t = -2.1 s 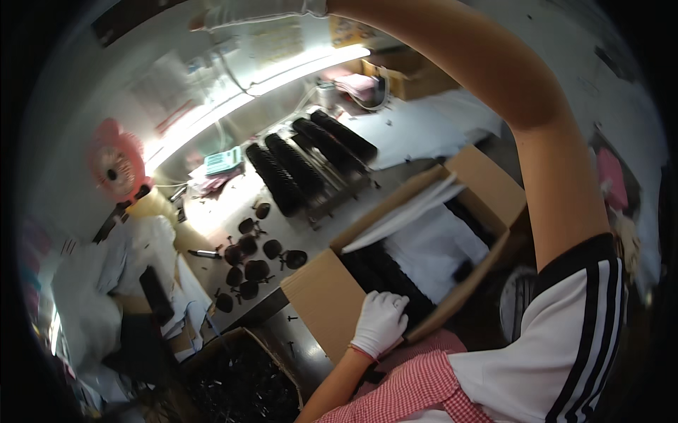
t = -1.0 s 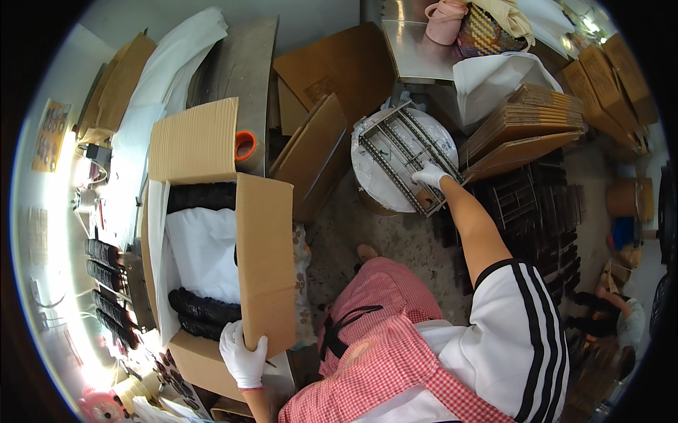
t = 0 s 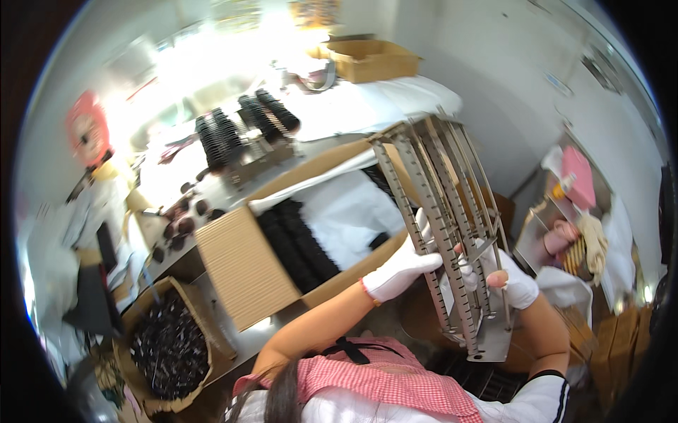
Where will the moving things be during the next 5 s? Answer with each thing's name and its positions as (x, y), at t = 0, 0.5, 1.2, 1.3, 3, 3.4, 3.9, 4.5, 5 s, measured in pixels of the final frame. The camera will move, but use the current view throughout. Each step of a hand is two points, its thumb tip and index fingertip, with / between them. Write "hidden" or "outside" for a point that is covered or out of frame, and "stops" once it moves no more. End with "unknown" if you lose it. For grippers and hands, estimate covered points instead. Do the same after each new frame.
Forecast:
empty metal lens rack: (461, 227) (141, 202) hidden hidden hidden hidden hidden hidden hidden
empty metal lens rack: (436, 241) (115, 254) (100, 260) (105, 262) hidden hidden (66, 222) (57, 203) hidden
left hand: (440, 262)/(442, 222) (128, 259)/(132, 222) (95, 273)/(101, 251) (95, 279)/(105, 244) (134, 295)/(117, 292) (129, 297)/(114, 292) (131, 300)/(115, 298) (112, 291)/(111, 299) (112, 291)/(111, 297)
right hand: (488, 280)/(457, 247) (193, 366)/(153, 195) unknown

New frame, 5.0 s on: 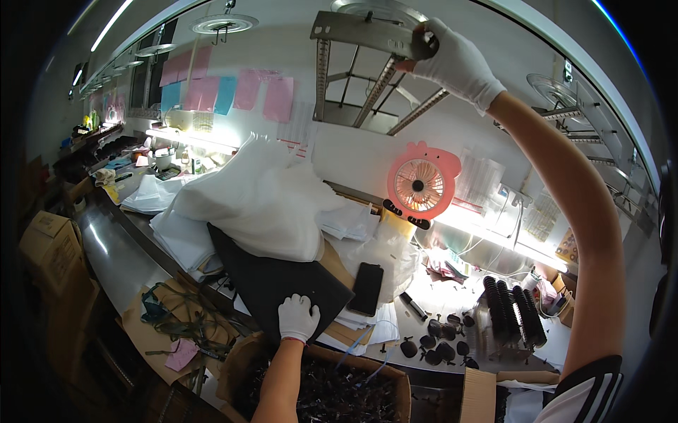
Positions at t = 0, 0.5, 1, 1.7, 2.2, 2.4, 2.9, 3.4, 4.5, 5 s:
empty metal lens rack: (376, 72) (381, 38) (396, 41) (404, 54) (395, 51) (411, 50) (415, 51) (405, 85) (580, 188) (580, 188)
left hand: (315, 307)/(307, 308) (314, 306)/(307, 307) (311, 307)/(306, 308) (308, 307)/(304, 308) (308, 307)/(304, 308) (307, 307)/(304, 309) (307, 308)/(303, 309) (301, 305)/(297, 307) (517, 365)/(521, 354) (502, 358)/(499, 354)
right hand: (401, 67)/(419, 40) (389, 21)/outside (411, 18)/outside (405, 22)/(436, 7) outside (423, 7)/(453, 2) (424, 38)/(451, 25) (444, 98)/(456, 63) (544, 357)/(542, 351) (524, 348)/(525, 331)

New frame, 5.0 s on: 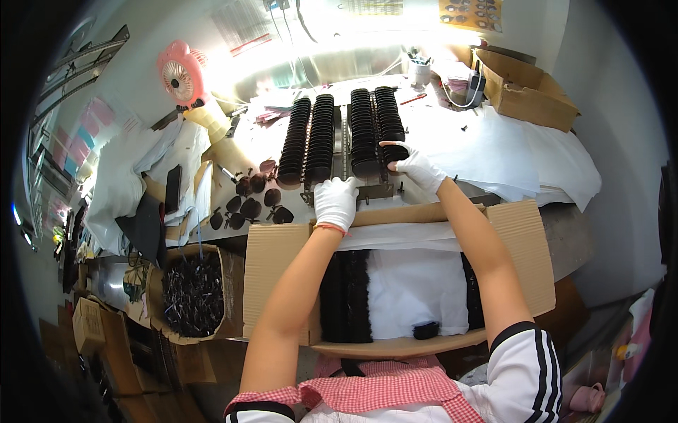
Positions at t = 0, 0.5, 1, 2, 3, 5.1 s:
stack of dark lenses: (390, 125) (384, 128) (384, 126) (379, 115) (383, 108) hidden
left hand: (356, 190)/(348, 186) (355, 198)/(350, 194) (364, 180)/(375, 180) (380, 189)/(383, 190) (387, 184)/(388, 180) (392, 184)/(390, 181)
right hand: (390, 167)/(383, 142) (388, 176)/(381, 155) (394, 160)/(385, 143) (389, 152)/(376, 134) (389, 124)/(388, 109) unknown

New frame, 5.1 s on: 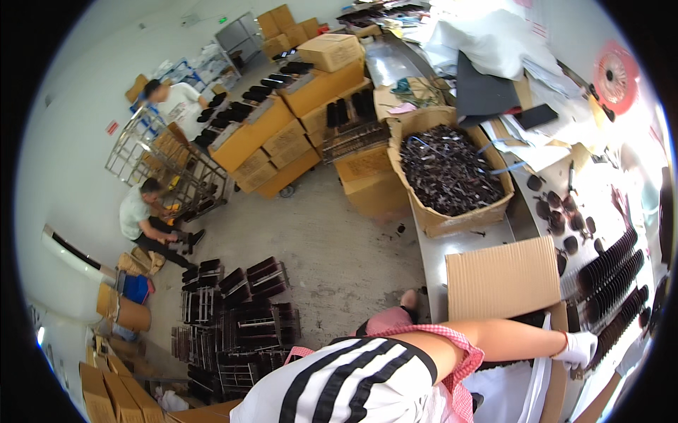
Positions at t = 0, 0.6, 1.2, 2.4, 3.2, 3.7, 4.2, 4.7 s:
stack of dark lenses: hidden (593, 352) (598, 333) hidden (530, 403) (499, 420) (496, 417) (453, 412)
left hand: (580, 366)/(583, 363) (605, 325)/(602, 321) (592, 287)/(589, 286) (568, 362)/(567, 355) (522, 398)/(545, 390) (467, 384)/(479, 388) (455, 399)/(466, 399) (439, 395)/(455, 389)

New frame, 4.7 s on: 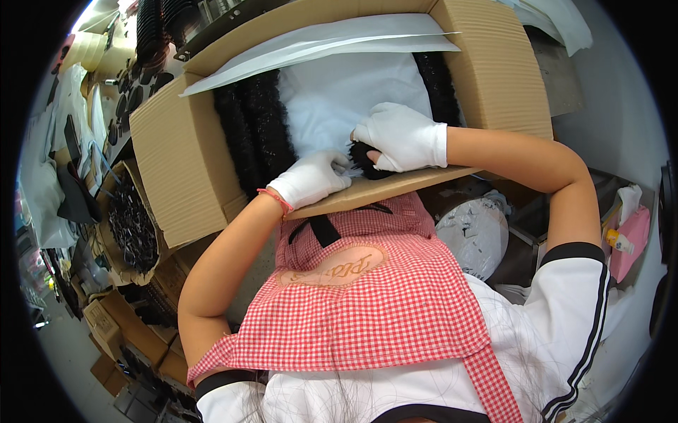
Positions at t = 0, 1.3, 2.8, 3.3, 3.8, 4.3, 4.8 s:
open cardboard packing box: (341, 114) (341, 114) (335, 110) (334, 104) (325, 102) stops
white liner sheet: (323, 47) (323, 47) (321, 21) (326, 12) stops
stack of dark lenses: (369, 159) (381, 150) stops
left hand: (349, 183)/(344, 156) (345, 130)/(350, 115) (240, 49)/(227, 48) (188, 60)/(183, 62) (199, 48)/(199, 50) (188, 49)/(190, 50) (188, 29)/(192, 34)
right hand: (370, 159)/(364, 137) (365, 99)/(344, 80) (413, 12)/(421, 4) (198, 22)/outside (194, 29)/(175, 8) (189, 4)/outside outside

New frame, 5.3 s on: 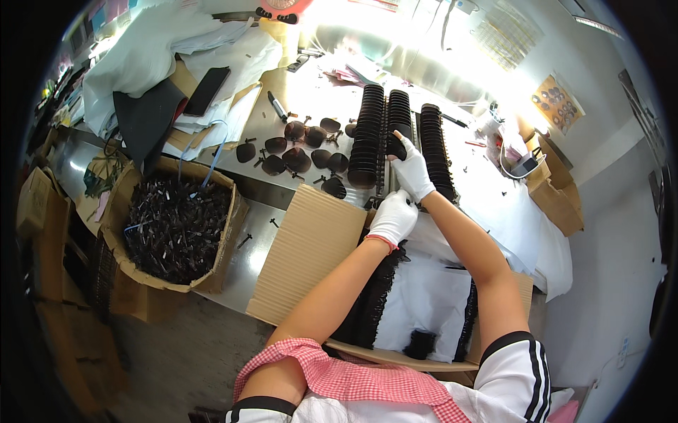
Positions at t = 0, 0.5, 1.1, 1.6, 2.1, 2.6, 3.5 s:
stack of dark lenses: (398, 127) (402, 141) (401, 119) (401, 108) (417, 171) hidden hidden
left hand: (412, 204)/(406, 202) (394, 171)/(405, 175) (417, 193)/(417, 195) (418, 196)/(417, 197) (404, 155)/(408, 156) (412, 199)/(410, 194) (414, 194)/(413, 192)
right hand: (389, 156)/(394, 130) (407, 162)/(400, 143) (398, 129)/(395, 112) (402, 129)/(391, 107) (421, 169)/(408, 152) (396, 94)/(391, 92) (398, 111)/(391, 103)

